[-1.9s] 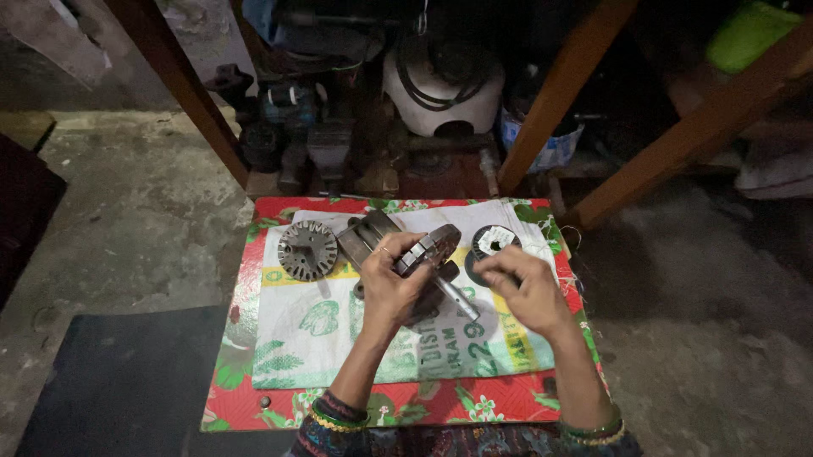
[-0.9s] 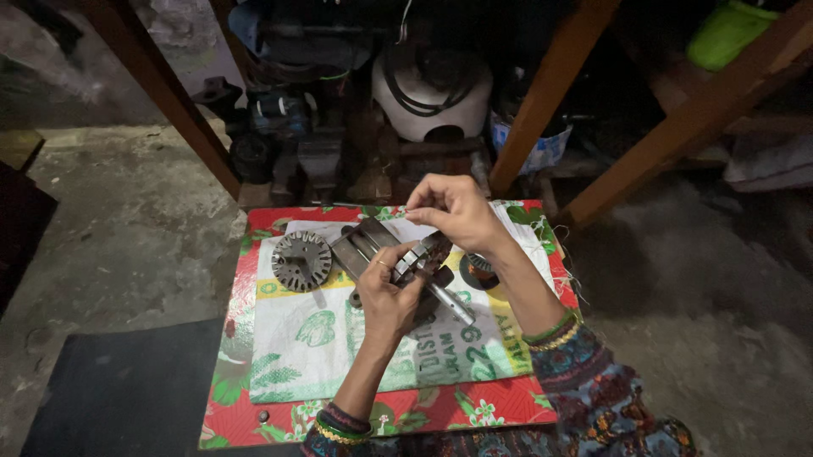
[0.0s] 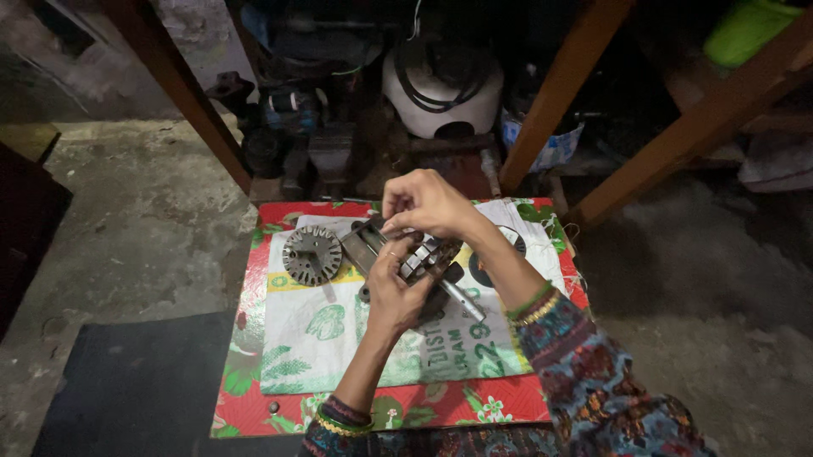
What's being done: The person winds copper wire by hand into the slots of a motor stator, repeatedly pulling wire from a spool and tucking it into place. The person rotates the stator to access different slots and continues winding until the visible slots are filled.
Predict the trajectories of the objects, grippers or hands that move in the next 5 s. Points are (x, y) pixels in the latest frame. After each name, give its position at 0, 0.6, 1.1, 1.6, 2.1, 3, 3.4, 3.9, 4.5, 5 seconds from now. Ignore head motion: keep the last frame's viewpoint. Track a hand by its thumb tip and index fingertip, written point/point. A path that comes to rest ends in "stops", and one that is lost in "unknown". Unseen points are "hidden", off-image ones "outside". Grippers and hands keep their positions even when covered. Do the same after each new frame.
thin copper wire with yellow sleeve: (382, 234) (428, 256) (441, 266) (434, 268) (452, 261) (454, 218) (424, 208) (395, 220) (416, 234) (435, 248)
left hand: (437, 269)/(418, 240) (428, 276)/(419, 243) (415, 269)/(405, 240) (427, 270)/(408, 229) (430, 265)/(416, 240) (434, 257)/(423, 233) (429, 257)/(421, 238) (430, 253)/(392, 216) (428, 259)/(418, 246) (430, 257)/(420, 249)
right hand: (387, 229)/(394, 217) (439, 256)/(446, 248) (449, 275)/(447, 261) (443, 276)/(440, 265) (461, 275)/(460, 264) (458, 218)/(462, 215) (429, 209)/(436, 204) (404, 213)/(402, 207) (419, 239)/(419, 223) (443, 252)/(449, 243)

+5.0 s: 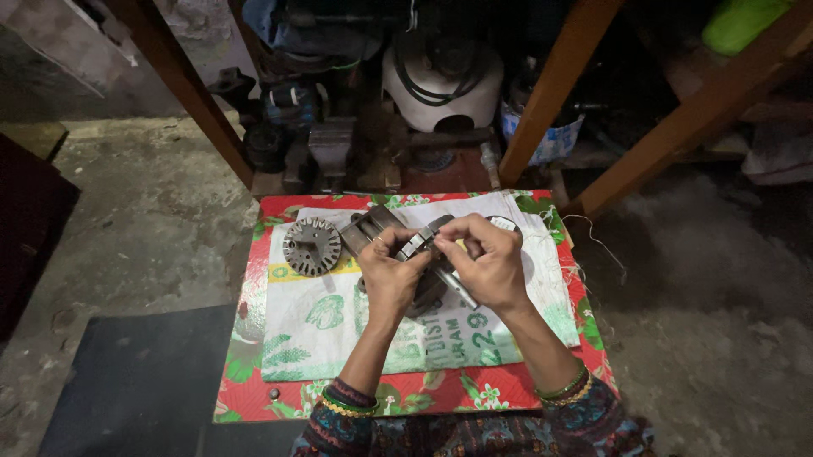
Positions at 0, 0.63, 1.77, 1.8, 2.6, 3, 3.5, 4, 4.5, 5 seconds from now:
thin copper wire with yellow sleeve: (433, 239) (428, 246) (435, 256) (435, 256) (442, 260) (440, 254) (430, 245) (429, 246) (430, 252) (433, 253)
right hand: (442, 243)/(447, 234) (440, 243)/(444, 244) (450, 264)/(440, 250) (450, 266)/(441, 251) (455, 267)/(448, 267) (450, 262)/(446, 251) (447, 261)/(435, 241) (446, 263)/(437, 244) stops

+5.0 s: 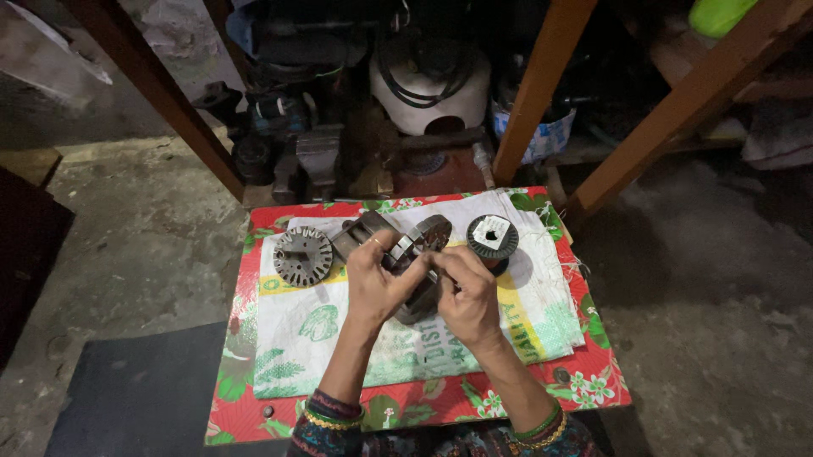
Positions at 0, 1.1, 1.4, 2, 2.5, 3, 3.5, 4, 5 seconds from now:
thin copper wire with yellow sleeve: (428, 256) (445, 254) (432, 246) hidden hidden (446, 232) (438, 217) (405, 211) (372, 232)
left hand: (423, 257)/(400, 253) (421, 253)/(404, 248) (422, 260)/(409, 232) (422, 257)/(411, 240) (425, 257)/(413, 239) (432, 256)/(412, 241) (426, 250)/(407, 234) stops
right hand: (445, 272)/(432, 253) (451, 257)/(451, 254) (438, 251)/(442, 244) (432, 244)/(441, 242) (438, 244)/(444, 239) (453, 230)/(459, 229) (444, 215)/(456, 221) (411, 207)/(419, 204) (378, 228)/(383, 211)

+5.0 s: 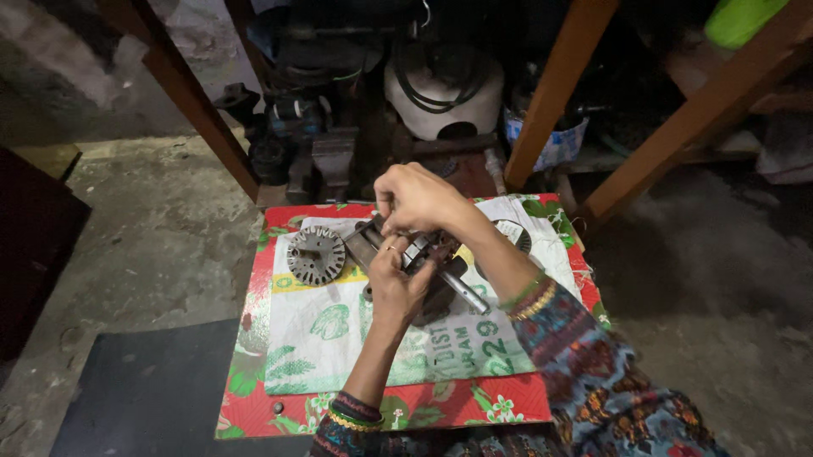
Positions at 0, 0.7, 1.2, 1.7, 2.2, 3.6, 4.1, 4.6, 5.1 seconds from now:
thin copper wire with yellow sleeve: (384, 234) (456, 254) (443, 255) (443, 258) (451, 260) (421, 209) (420, 206) (429, 199) (394, 209)
left hand: (433, 257)/(422, 237) (431, 259)/(421, 239) (426, 277)/(420, 241) (421, 266)/(411, 238) (407, 256)/(402, 247) (434, 252)/(420, 235) stops
right hand: (389, 230)/(395, 214) (455, 262)/(454, 246) (458, 262)/(449, 255) (458, 266)/(447, 259) (467, 268)/(455, 265) (422, 208)/(432, 214) (426, 208)/(438, 209) (431, 199)/(436, 205) (398, 211)/(407, 208)

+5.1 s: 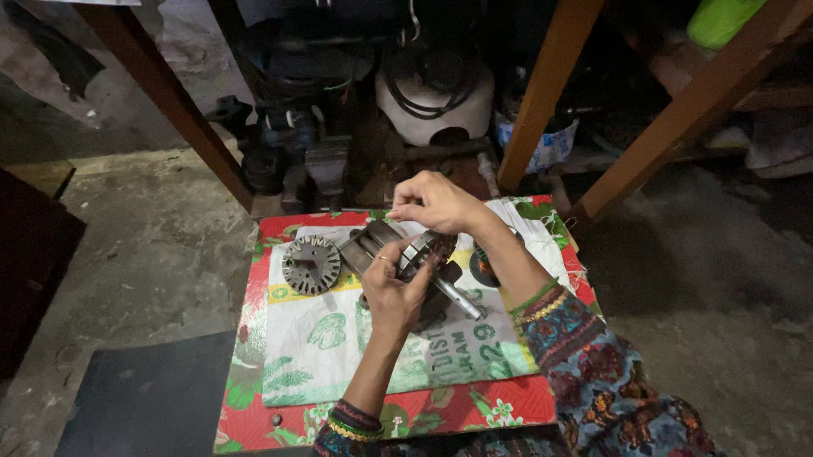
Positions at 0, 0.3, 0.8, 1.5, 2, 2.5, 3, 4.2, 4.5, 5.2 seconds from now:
thin copper wire with yellow sleeve: (389, 216) (391, 233) (409, 244) (441, 263) (430, 265) (438, 271) (453, 281) hidden hidden hidden
left hand: (433, 257)/(418, 240) (434, 255)/(416, 242) (428, 265)/(416, 245) (425, 279)/(411, 248) (405, 312)/(398, 244) (357, 293)/(393, 246) (416, 283)/(400, 247) (424, 259)/(410, 245) stops
right hand: (393, 217)/(401, 214) (396, 235)/(404, 221) (385, 239)/(397, 230) (445, 263)/(451, 264) (446, 277)/(435, 267) (460, 275)/(445, 269) (467, 289)/(456, 282) (456, 301)/(455, 294) (459, 301)/(458, 293) (457, 303)/(452, 287)

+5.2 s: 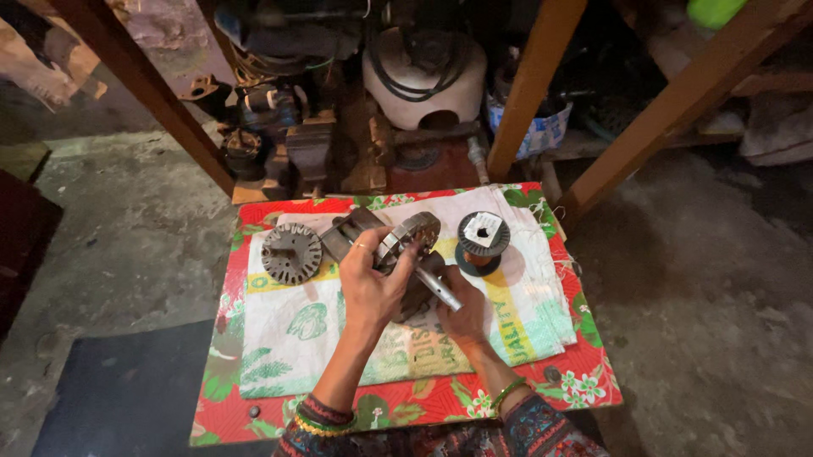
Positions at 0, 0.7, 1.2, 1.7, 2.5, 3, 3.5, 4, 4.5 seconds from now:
thin copper wire with yellow sleeve: hidden hidden hidden hidden hidden (486, 277) (522, 284) (415, 257) (416, 228)
left hand: (412, 248)/(395, 234) (411, 247)/(391, 242) (421, 249)/(406, 231) (424, 253)/(409, 245) (418, 258)/(397, 235) (427, 283)/(421, 261) (475, 303)/(475, 277) (480, 330)/(494, 317) (396, 192)/(401, 194)
right hand: (444, 292)/(439, 275) (442, 283)/(442, 276) (451, 287)/(449, 273) (454, 288)/(452, 277) (451, 290)/(449, 279) (498, 282)/(491, 275) (537, 296)/(528, 286) (436, 266)/(421, 256) (427, 237)/(424, 244)

